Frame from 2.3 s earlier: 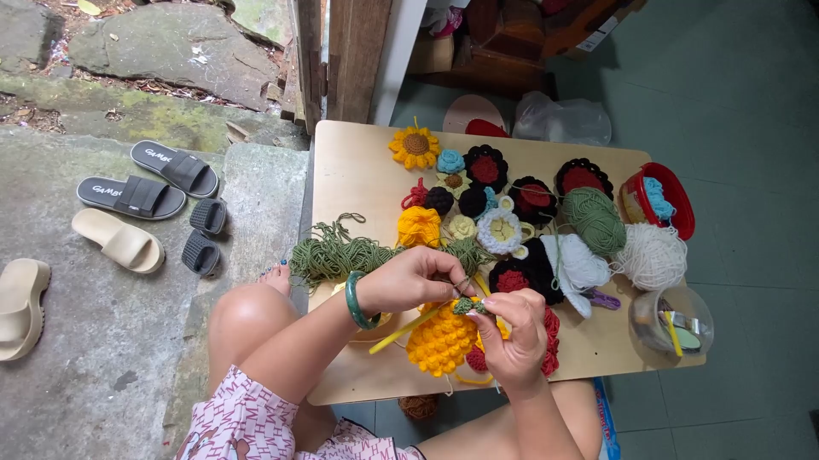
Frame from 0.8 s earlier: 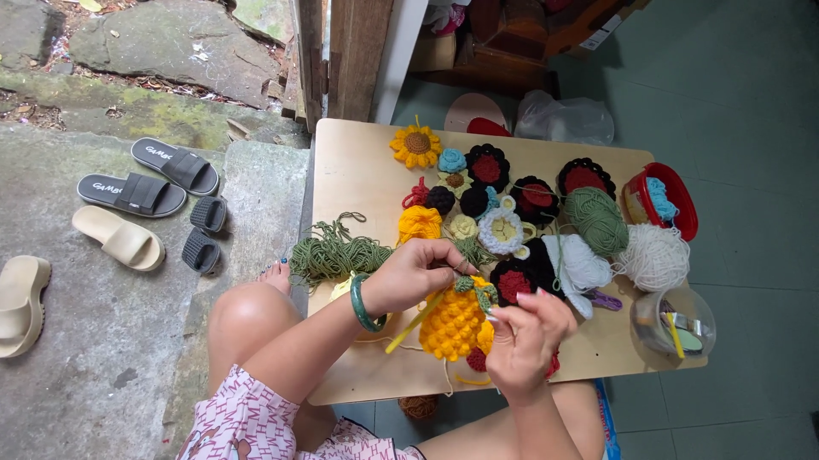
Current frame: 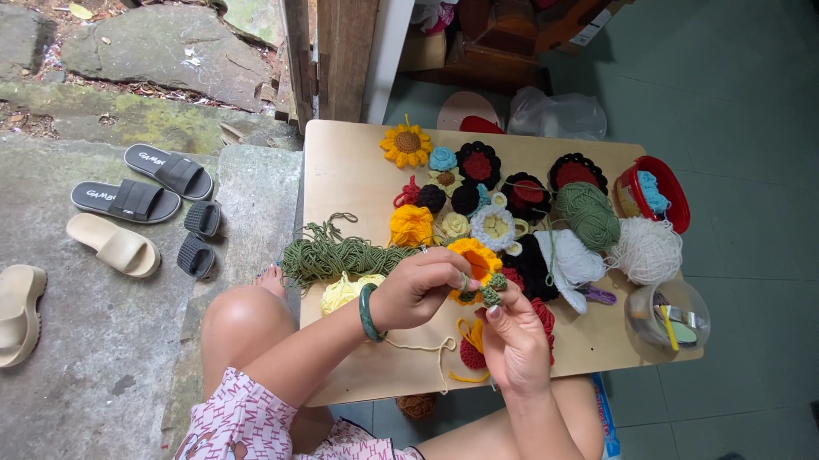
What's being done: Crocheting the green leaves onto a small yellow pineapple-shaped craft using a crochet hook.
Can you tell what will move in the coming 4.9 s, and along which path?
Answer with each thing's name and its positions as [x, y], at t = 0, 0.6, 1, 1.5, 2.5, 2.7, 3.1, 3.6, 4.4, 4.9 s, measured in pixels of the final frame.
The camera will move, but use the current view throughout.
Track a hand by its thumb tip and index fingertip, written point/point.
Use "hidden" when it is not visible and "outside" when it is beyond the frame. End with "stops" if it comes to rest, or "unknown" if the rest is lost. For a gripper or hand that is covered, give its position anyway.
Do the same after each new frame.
yellow crocheted pineapple with green leaves: [471, 271] [468, 274] [468, 277] [464, 283] [460, 281] [461, 282] [461, 284] [467, 280] [454, 284] [459, 278]
yellow-handled crochet hook: [419, 311] [427, 301] hidden hidden hidden hidden hidden hidden [429, 313] [479, 303]
left hand: [445, 289]/[455, 289] [444, 279]/[442, 282] [443, 287]/[449, 288] [437, 290]/[445, 291] [441, 304]/[452, 311] [445, 310]/[454, 314] [439, 309]/[454, 314] [442, 308]/[453, 312] [432, 276]/[446, 272] [445, 284]/[476, 250]
right hand: [491, 310]/[491, 298] [490, 310]/[486, 304] [488, 312]/[491, 319] [491, 299]/[490, 291] [508, 316]/[488, 300] [490, 315]/[481, 312] [493, 314]/[492, 311] [490, 317]/[493, 325] [423, 331]/[459, 310] [471, 311]/[491, 291]

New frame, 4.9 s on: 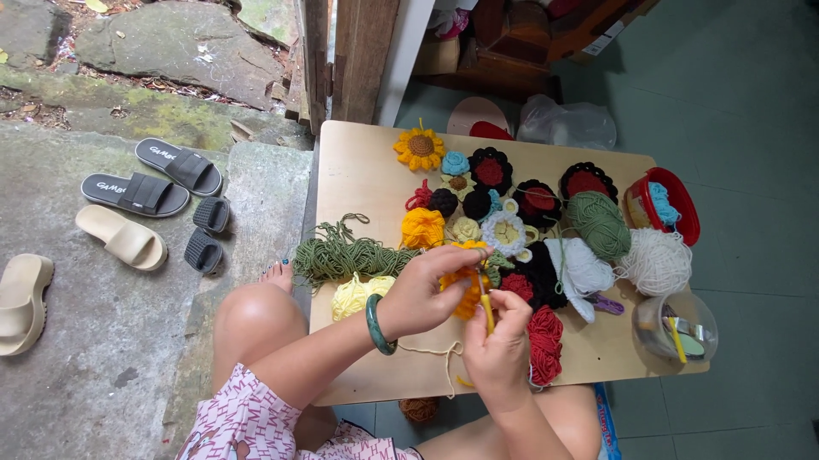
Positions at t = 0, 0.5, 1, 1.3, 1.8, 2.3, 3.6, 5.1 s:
yellow crocheted pineapple with green leaves: [468, 281] [471, 308] [474, 321] [469, 312] [454, 335] [437, 338] [418, 338] [451, 339]
yellow-handled crochet hook: [486, 307] [499, 307] [504, 340] [499, 339] [494, 335] [490, 325] [488, 328] [490, 338]
left hand: [455, 287]/[487, 254] [470, 303]/[507, 268] [489, 319]/[512, 300] [492, 316]/[516, 287] [484, 310]/[506, 272] [477, 316]/[498, 281] [459, 315]/[487, 292] [467, 315]/[486, 304]
right hand: [478, 314]/[499, 294] [499, 314]/[501, 281] [515, 321]/[515, 301] [510, 329]/[513, 300] [498, 329]/[501, 297] [485, 334]/[499, 308] [488, 337]/[492, 328] [497, 346]/[491, 316]

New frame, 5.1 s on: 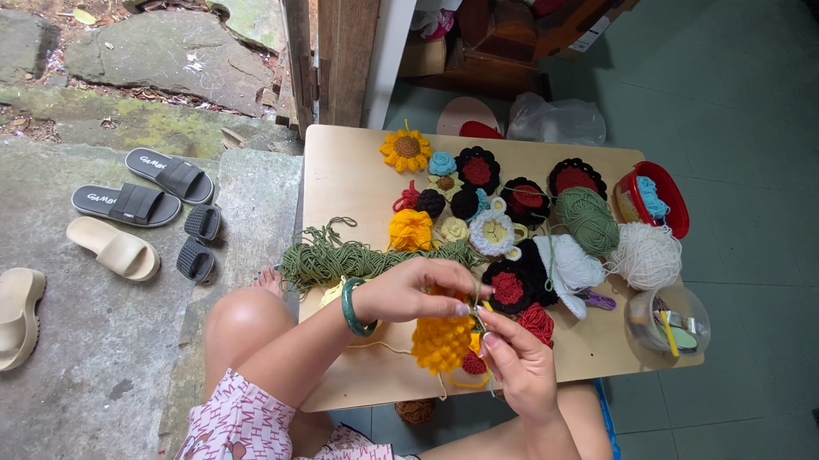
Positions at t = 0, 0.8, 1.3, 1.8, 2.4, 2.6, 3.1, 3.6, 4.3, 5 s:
yellow crocheted pineapple with green leaves: [443, 339] [458, 310] [443, 330] [440, 332] [449, 329] [449, 329] [451, 303] [440, 328] [409, 339] [426, 339]
yellow-handled crochet hook: [484, 336] [486, 337] [482, 318] [476, 333] [483, 323] [481, 326] [481, 335] [481, 318] [480, 322] [479, 343]
left hand: [458, 313]/[476, 302] [474, 314]/[497, 277] [459, 299]/[479, 257] [459, 304]/[492, 279] [467, 311]/[491, 269] [465, 313]/[492, 270] [468, 311]/[486, 262] [456, 307]/[479, 280] [443, 306]/[472, 279] [448, 322]/[488, 301]
right hand: [491, 344]/[484, 315] [496, 327]/[497, 308] [479, 325]/[492, 304] [481, 324]/[481, 293] [482, 331]/[502, 309] [485, 331]/[501, 307] [489, 326]/[503, 307] [476, 328]/[490, 310] [481, 334]/[481, 320] [484, 341]/[475, 310]

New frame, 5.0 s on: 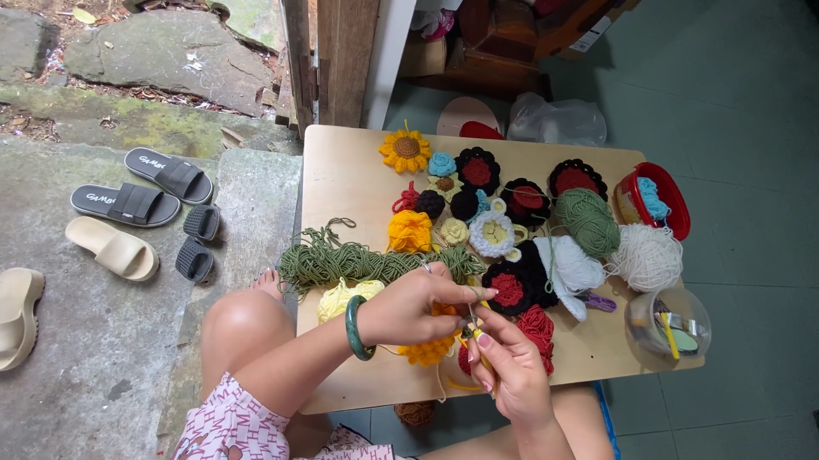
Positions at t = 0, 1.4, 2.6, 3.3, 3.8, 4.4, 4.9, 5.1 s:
yellow crocheted pineapple with green leaves: [427, 339] [405, 340] [467, 340] [455, 317] [439, 345] [428, 346] [448, 329] [455, 329]
yellow-handled crochet hook: [480, 342] [486, 323] [510, 333] [489, 328] [487, 324] [491, 331] [479, 338] [488, 334]
left hand: [449, 322]/[489, 300] [448, 308]/[467, 292] [450, 311]/[485, 257] [474, 312]/[483, 249] [460, 317]/[479, 239] [452, 309]/[465, 291] [453, 312]/[497, 277] [458, 321]/[474, 313]
right hand: [486, 341]/[476, 310] [490, 338]/[483, 320] [517, 340]/[514, 314] [500, 331]/[498, 312] [486, 333]/[490, 320] [494, 349]/[492, 333] [485, 334]/[479, 300] [497, 328]/[488, 296]

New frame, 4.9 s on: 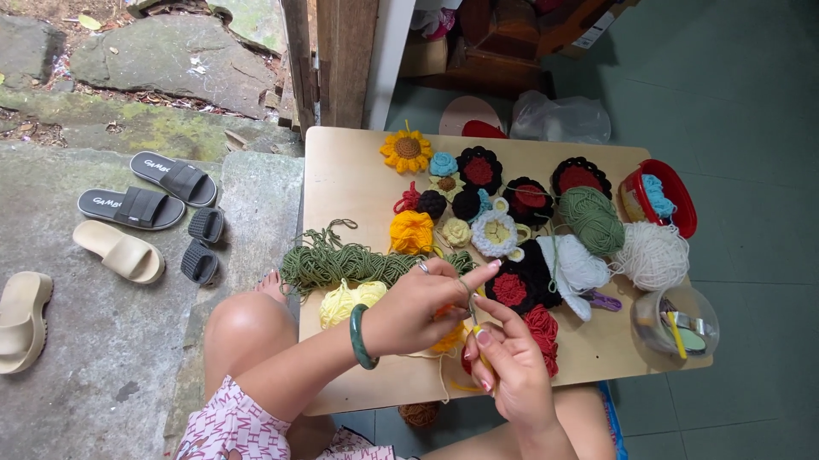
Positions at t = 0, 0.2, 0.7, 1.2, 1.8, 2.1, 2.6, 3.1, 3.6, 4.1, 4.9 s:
yellow crocheted pineapple with green leaves: [447, 330] [454, 329] [451, 326] [439, 353] [414, 358] [420, 355] [453, 337] [438, 357] [420, 351] [443, 337] [437, 347]
yellow-handled crochet hook: [479, 339] [487, 334] [485, 338] [486, 331] [479, 334] [481, 344] [485, 343] [488, 330] [486, 331] [487, 343] [494, 331]
left hand: [452, 312]/[495, 277] [457, 322]/[473, 314] [461, 325]/[470, 318] [453, 329]/[491, 282] [441, 313]/[446, 316] [445, 320]/[441, 321] [461, 322]/[503, 294] [455, 323]/[493, 287] [444, 312]/[440, 321] [457, 326]/[488, 299] [460, 325]/[459, 330]
right hand: [485, 334]/[478, 300] [497, 329]/[487, 296] [492, 336]/[486, 307] [486, 343]/[488, 325] [482, 353]/[479, 335] [491, 360]/[485, 341] [496, 336]/[487, 324] [487, 343]/[494, 328] [488, 341]/[490, 332] [494, 356]/[494, 343] [494, 346]/[499, 334]

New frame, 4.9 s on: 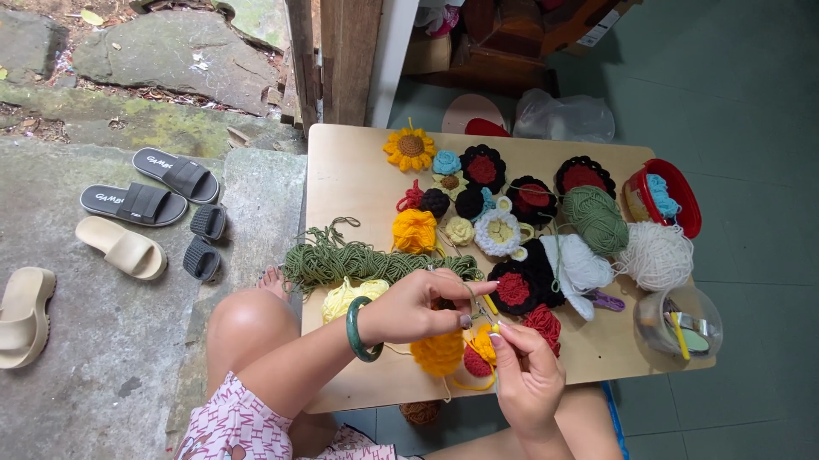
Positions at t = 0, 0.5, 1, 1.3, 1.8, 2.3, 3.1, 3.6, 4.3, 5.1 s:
yellow crocheted pineapple with green leaves: [438, 345] [427, 342] [420, 345] [442, 331] [442, 326] [449, 323] [481, 287] [485, 281] [454, 314] [474, 296]
yellow-handled crochet hook: [495, 328] [492, 329] [491, 343] [487, 311] [469, 342] [438, 337] [452, 334] [444, 317] [390, 325] [420, 327]
left hand: [461, 322]/[460, 328] [441, 313]/[459, 314] [440, 313]/[473, 302] [452, 305]/[481, 290] [463, 300]/[463, 298] [447, 287]/[446, 296] [449, 271]/[449, 276] [445, 257]/[446, 264] [432, 322]/[428, 317] [448, 303]/[447, 299]
right hand: [495, 344]/[500, 332] [493, 344]/[495, 336] [500, 359]/[499, 346] [493, 327]/[498, 307] [499, 315]/[482, 313] [431, 346]/[479, 288] [463, 329]/[516, 325] [470, 306]/[513, 261] [473, 352]/[485, 277] [497, 311]/[512, 299]

